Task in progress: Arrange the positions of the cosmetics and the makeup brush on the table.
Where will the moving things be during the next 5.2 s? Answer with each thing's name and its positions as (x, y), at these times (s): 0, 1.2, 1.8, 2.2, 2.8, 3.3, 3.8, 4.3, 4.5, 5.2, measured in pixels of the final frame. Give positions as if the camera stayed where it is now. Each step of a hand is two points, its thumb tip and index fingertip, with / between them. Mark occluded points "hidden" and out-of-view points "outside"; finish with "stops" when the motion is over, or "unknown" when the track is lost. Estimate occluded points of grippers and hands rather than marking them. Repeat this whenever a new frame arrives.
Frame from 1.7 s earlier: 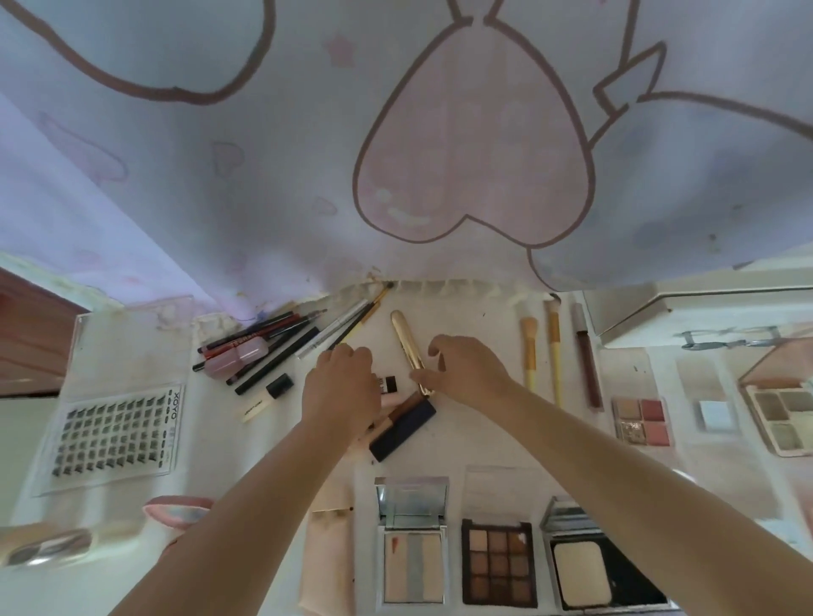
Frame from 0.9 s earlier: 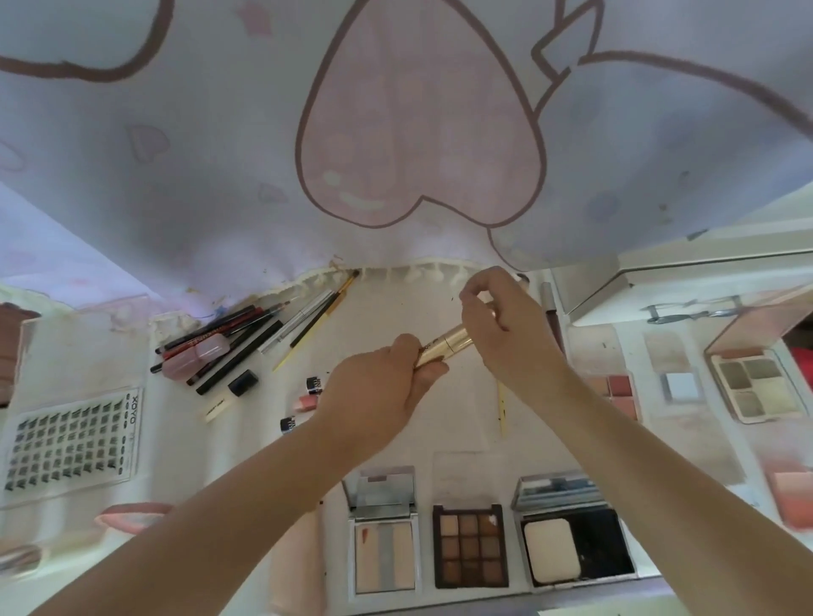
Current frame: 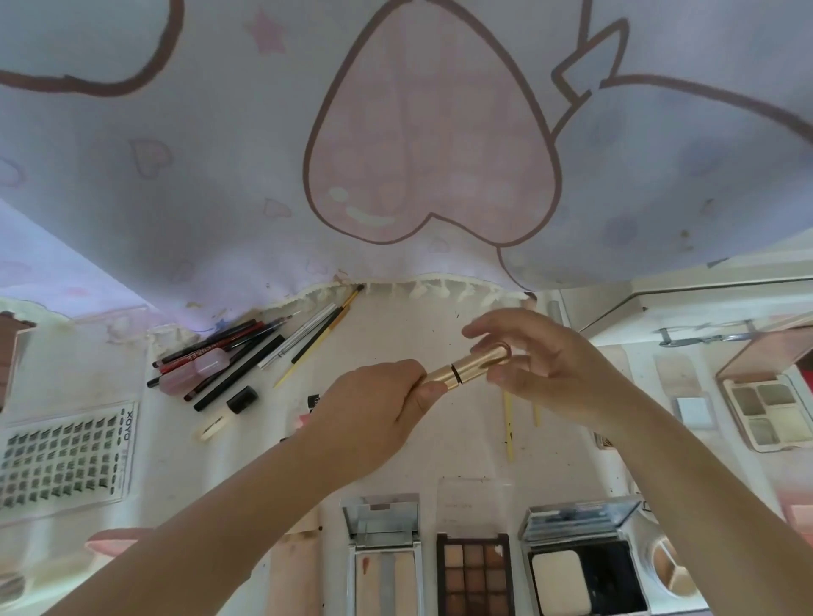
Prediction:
gold mascara tube: (455, 375) (437, 386) (443, 387) (460, 367) (520, 382) stops
navy lipstick: hidden hidden hidden hidden hidden (370, 446) (410, 434) (389, 393) (424, 400) (424, 340)
wide yellow-handled makeup brush: (508, 406) (508, 406) (508, 406) (508, 406) (535, 335) (514, 337) stops
left hand: (444, 378)/(416, 406) (419, 389)/(396, 401) (433, 396)/(405, 396) (458, 363)/(444, 392) (483, 370)/(470, 393) (348, 410)/(345, 406) (400, 435)/(387, 412) (408, 392)/(393, 387) (441, 402)/(427, 396) (420, 352)/(416, 346)
right hand: (476, 361)/(463, 339) (463, 363)/(465, 385) (487, 384)/(466, 347) (496, 406)/(501, 382) (544, 358)/(538, 365) (392, 426)/(376, 406) (427, 428)/(416, 418) (523, 362)/(521, 342) (495, 369)/(490, 350) (465, 373)/(459, 335)

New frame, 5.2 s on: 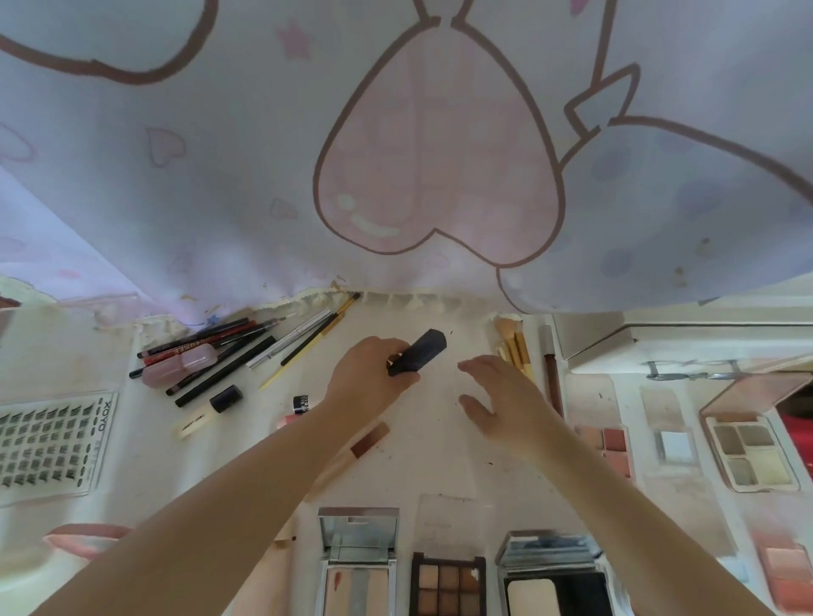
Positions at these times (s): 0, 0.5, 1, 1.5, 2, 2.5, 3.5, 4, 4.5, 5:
gold mascara tube: (510, 403) (510, 403) (510, 403) (510, 403) (510, 403) (510, 403) (510, 403) (510, 403) (510, 403) (531, 387)
navy lipstick: (417, 353) (411, 324) stops
peach lip gloss with brown cap: (352, 456) (352, 456) (342, 467) (392, 397) (447, 427) (486, 409) (504, 392) (498, 400) (474, 376) (496, 384)
left hand: (412, 366)/(408, 359) (403, 345)/(404, 347) (365, 357)/(365, 328) (407, 387)/(391, 395) (430, 395)/(421, 425) (461, 390)/(442, 391) (473, 384)/(449, 386) (468, 401)/(450, 405) (458, 387)/(440, 409) (489, 400)/(473, 419)
right hand: (455, 390)/(452, 351) (434, 423)/(436, 370) (382, 446)/(377, 437) (446, 355)/(458, 396) (483, 360)/(485, 391) (512, 358)/(490, 377) (529, 379)/(521, 346) (519, 369)/(507, 363) (517, 382)/(511, 364) (511, 397)/(504, 379)

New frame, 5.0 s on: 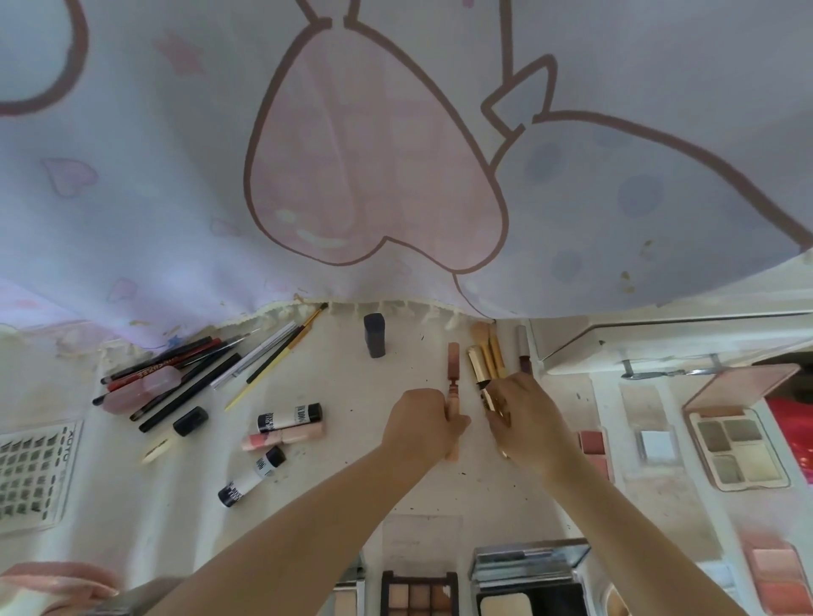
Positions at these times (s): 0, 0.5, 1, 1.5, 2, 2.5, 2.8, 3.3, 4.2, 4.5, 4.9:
gold mascara tube: (490, 399) (434, 407) stops
peach lip gloss with brown cap: (453, 398) (374, 446) stops
slim pale pink lipstick: (285, 437) (292, 435) (300, 433) (317, 424) (364, 401) (304, 406) (357, 427) (361, 395) (341, 344) stops
left hand: (463, 407)/(445, 428) (349, 400)/(347, 393) (264, 433)/(261, 431) (273, 426)/(281, 430) (335, 406)/(328, 416) (300, 404)/(271, 431) (356, 430)/(328, 457) (352, 407)/(357, 396) (338, 365)/(335, 341) (273, 429)/(274, 397) (299, 424)/(294, 394)
right hand: (484, 403)/(479, 384) (448, 405)/(443, 384) (307, 435)/(306, 414) (308, 427)/(314, 419) (369, 405)/(348, 405) (508, 398)/(485, 398) (427, 418)/(412, 412) (363, 408)/(361, 356) (372, 452)/(377, 378) (373, 449)/(376, 375) (362, 406)/(349, 388)

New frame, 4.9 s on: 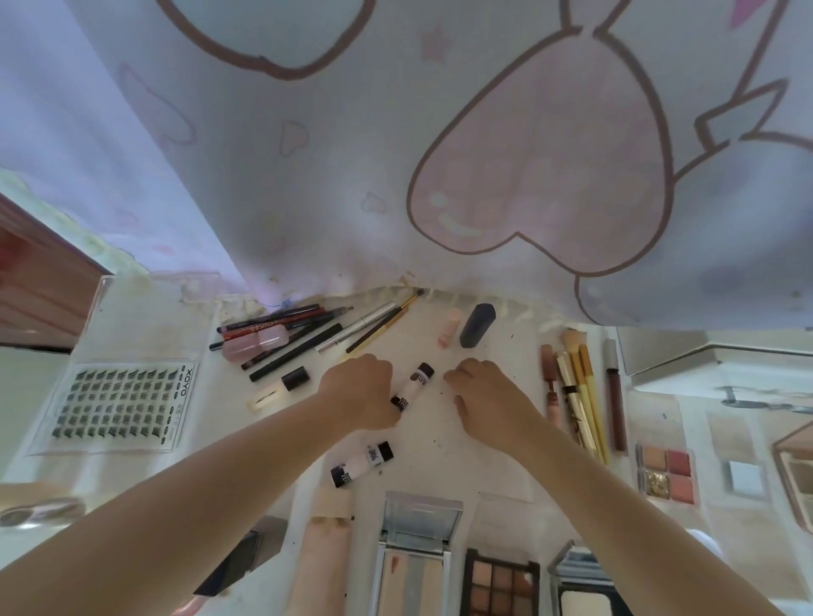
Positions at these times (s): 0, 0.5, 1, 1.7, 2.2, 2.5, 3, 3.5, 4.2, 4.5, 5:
pale pink tube with black ends: (412, 386) (446, 390) (511, 342) (521, 371) (509, 377) (502, 373) (488, 385) (478, 365) (451, 356) stops
pale pink tube with black ends: (362, 464) (362, 464) (362, 464) (362, 464) (362, 464) (362, 464) (362, 464) (362, 464) (362, 464) (362, 464) (378, 455)
left hand: (393, 398)/(385, 371) (435, 387)/(425, 381) (473, 290)/(492, 344) (498, 369)/(494, 390) (492, 375)/(484, 403) (486, 368)/(484, 397) (477, 378)/(470, 405) (467, 393)/(477, 387) (451, 361)/(449, 358) (418, 381)/(402, 349) (360, 451)/(354, 445)
right hand: (455, 390)/(439, 372) (457, 381)/(448, 390) (531, 303)/(541, 384) (530, 378)/(528, 344) (525, 361)/(518, 380) (524, 363)/(509, 344) (508, 372)/(501, 380) (510, 375)/(496, 358) (473, 400)/(486, 352) stops

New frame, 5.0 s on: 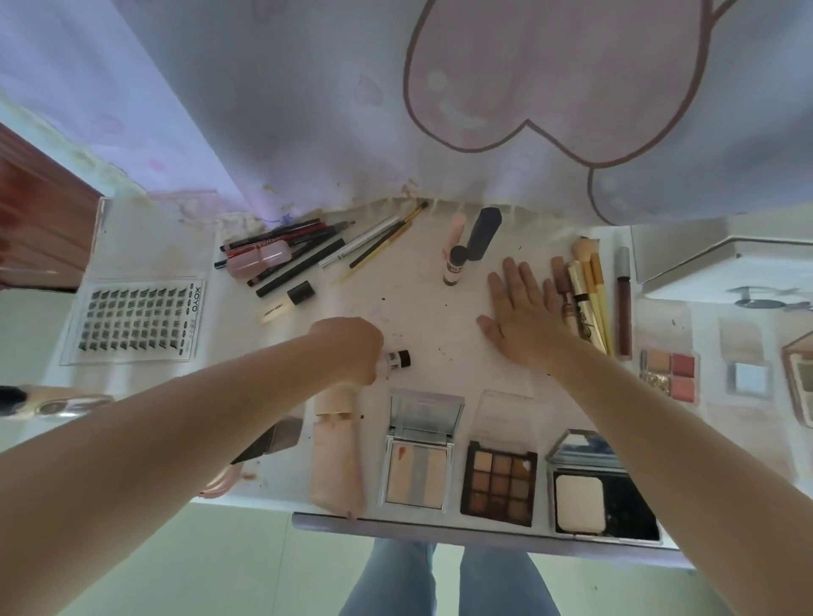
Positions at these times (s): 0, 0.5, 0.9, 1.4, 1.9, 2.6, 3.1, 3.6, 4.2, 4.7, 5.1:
pale pink tube with black ends: (385, 362) (506, 292) (519, 297) (483, 303) (465, 296) (474, 293) (519, 289) (491, 269) (486, 270) (484, 263) (484, 263)
left hand: (368, 359)/(362, 355) (496, 265)/(474, 303) (472, 268)/(479, 328) (451, 288)/(455, 339) (434, 276)/(439, 330) (440, 273)/(447, 326) (436, 279)/(428, 314) (404, 307)/(375, 289) (403, 311)/(374, 280) (378, 291)/(366, 287) (275, 300)/(279, 289)
right hand: (478, 315)/(493, 268) (525, 263)/(508, 320) (556, 257)/(548, 257) (498, 314)/(497, 304) (487, 302)/(492, 247) (478, 318)/(482, 264) (502, 292)/(499, 281) (485, 268)/(484, 252) (480, 278)/(487, 246) (448, 311)/(448, 302) (369, 340)/(349, 291)

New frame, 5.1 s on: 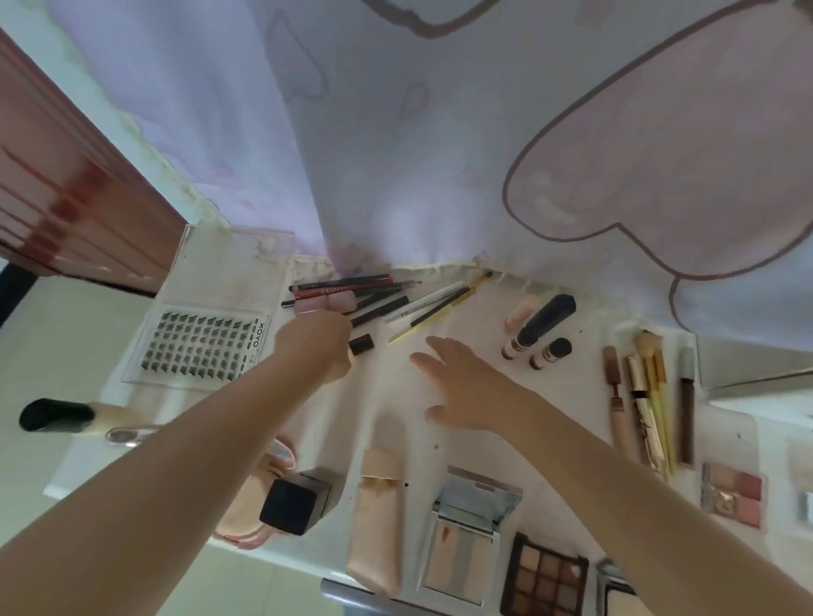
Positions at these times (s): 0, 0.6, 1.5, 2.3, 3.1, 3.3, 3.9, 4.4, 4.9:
cream concealer with black cap: (351, 348) (358, 350) (442, 373) (452, 364) (459, 398) (462, 399) (472, 404) (481, 426) (558, 390)
left hand: (336, 349)/(339, 337) (353, 352)/(350, 341) (451, 388)/(422, 402) (451, 373)/(429, 409) (456, 408)/(427, 424) (459, 416)/(424, 425) (469, 414)/(436, 426) (481, 447)/(440, 447) (409, 381)/(401, 355)
right hand: (422, 404)/(408, 350) (418, 385)/(414, 347) (490, 328)/(490, 395) (446, 322)/(483, 383) (500, 390)/(483, 367) (480, 401)/(476, 389) (491, 396)/(485, 377) (461, 440)/(467, 414) (562, 384)/(557, 375)

